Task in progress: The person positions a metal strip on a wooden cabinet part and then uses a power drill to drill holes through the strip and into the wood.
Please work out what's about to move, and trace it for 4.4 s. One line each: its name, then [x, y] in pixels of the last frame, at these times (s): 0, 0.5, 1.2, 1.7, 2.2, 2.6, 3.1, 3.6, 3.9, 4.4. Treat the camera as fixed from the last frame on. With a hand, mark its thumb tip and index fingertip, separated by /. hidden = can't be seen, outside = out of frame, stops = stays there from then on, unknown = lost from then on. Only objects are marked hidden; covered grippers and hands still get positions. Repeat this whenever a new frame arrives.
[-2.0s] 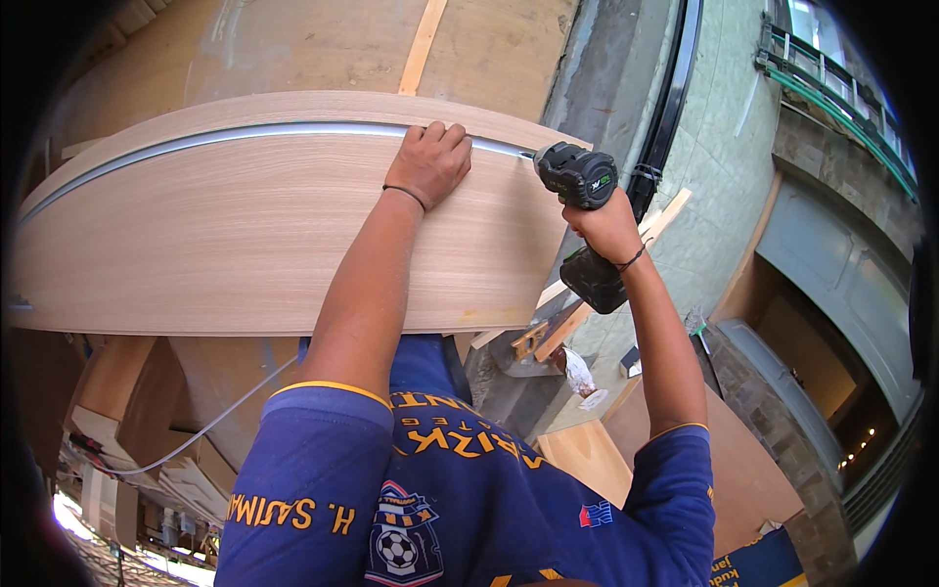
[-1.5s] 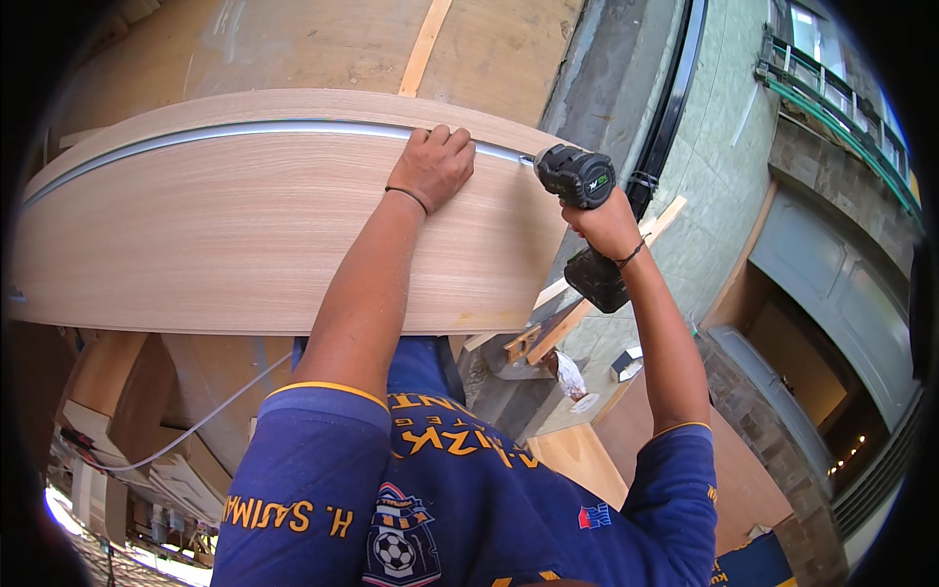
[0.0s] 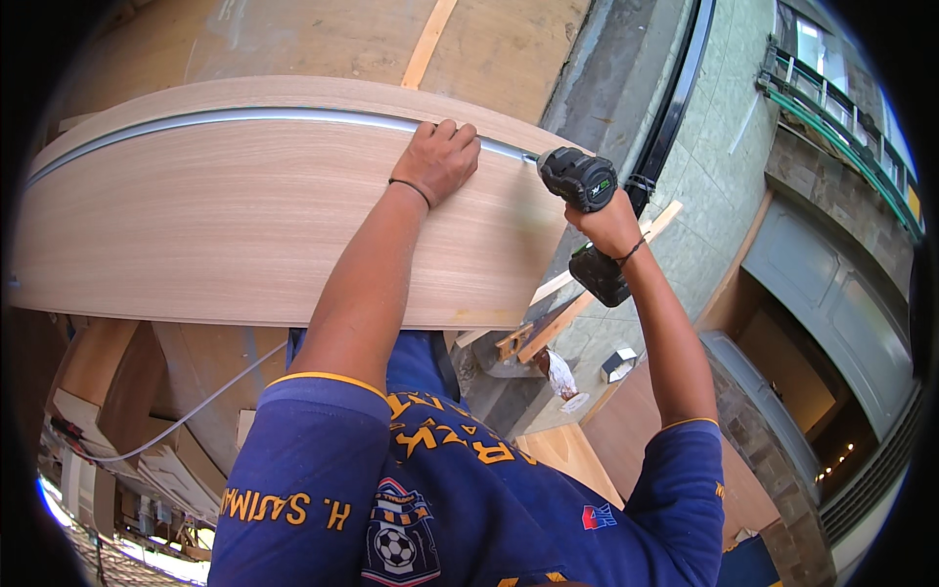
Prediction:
black and green cordless drill: [588, 205] [589, 207] [589, 202] [577, 194] [512, 360] [466, 381] [454, 417] [445, 439] [440, 444] [358, 466]
left hand: [472, 155]/[472, 144] [473, 155]/[473, 147] [474, 154]/[472, 148] [472, 151]/[467, 149] [464, 145]/[463, 136] [400, 234]/[406, 219] [425, 357]/[435, 351] [409, 402]/[414, 391] [405, 419]/[411, 415] [279, 440]/[291, 438]
right hand: [572, 210]/[576, 198] [573, 211]/[577, 199] [572, 208]/[574, 191] [565, 200]/[571, 191] [493, 365]/[505, 343] [441, 392]/[459, 376] [430, 426]/[443, 416] [426, 447]/[435, 440] [420, 451]/[429, 444] [350, 472]/[343, 466]

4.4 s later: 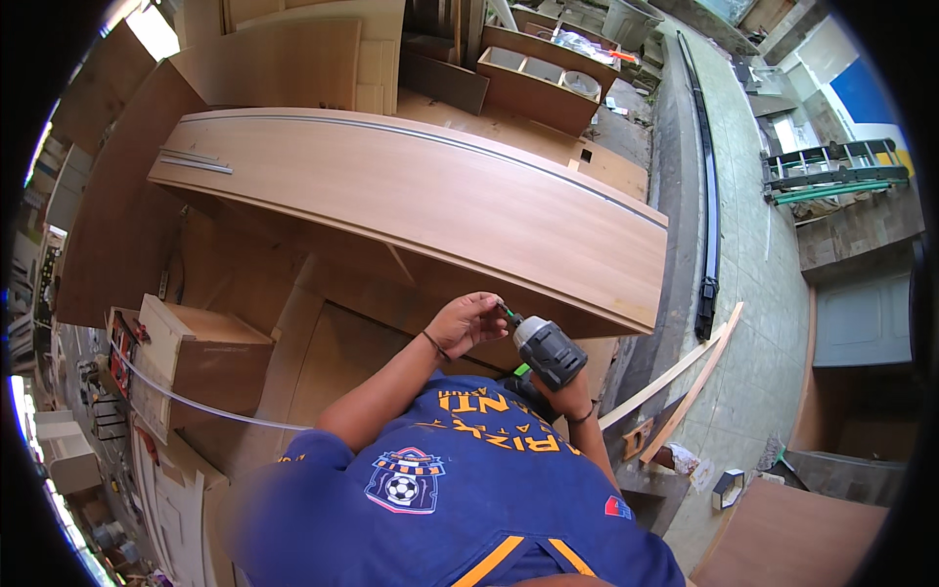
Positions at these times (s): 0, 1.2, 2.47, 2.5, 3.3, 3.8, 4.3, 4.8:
black and green cordless drill: [546, 357] [463, 268] [488, 249] [485, 251] [498, 265] stops
left hand: [490, 300]/[499, 305] [417, 211]/[421, 225] [415, 166]/[417, 157] [414, 165]/[416, 156] [423, 160]/[426, 159] [429, 161]/[435, 154] [447, 182]/[452, 162] [448, 183]/[450, 163]
right hand: [530, 379]/[530, 356] [448, 288]/[450, 261] [472, 242]/[486, 234] [469, 244]/[483, 236] [489, 258]/[501, 258] stops

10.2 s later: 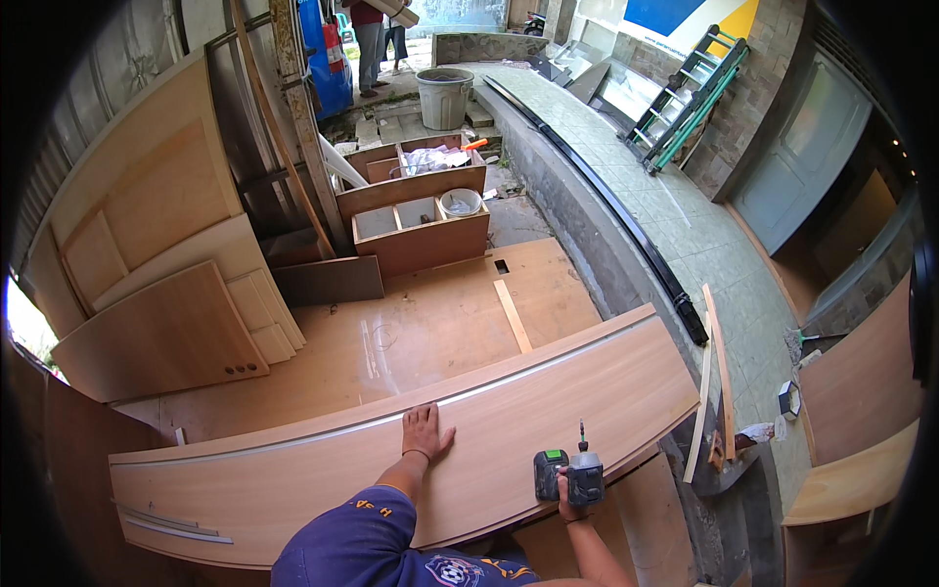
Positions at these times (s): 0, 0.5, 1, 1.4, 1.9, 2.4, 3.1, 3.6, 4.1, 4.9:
black and green cordless drill: [574, 477] [574, 477] [575, 476] [575, 482] [581, 484] [584, 482] [510, 409] [499, 403] stops
right hand: [560, 478]/[560, 472] [562, 479]/[562, 473] [562, 477]/[563, 470] [561, 481]/[561, 476] [564, 487]/[571, 472] [568, 484]/[579, 463] [503, 418]/[505, 412] [493, 412]/[497, 409] [488, 411]/[490, 405] [487, 410]/[486, 401]

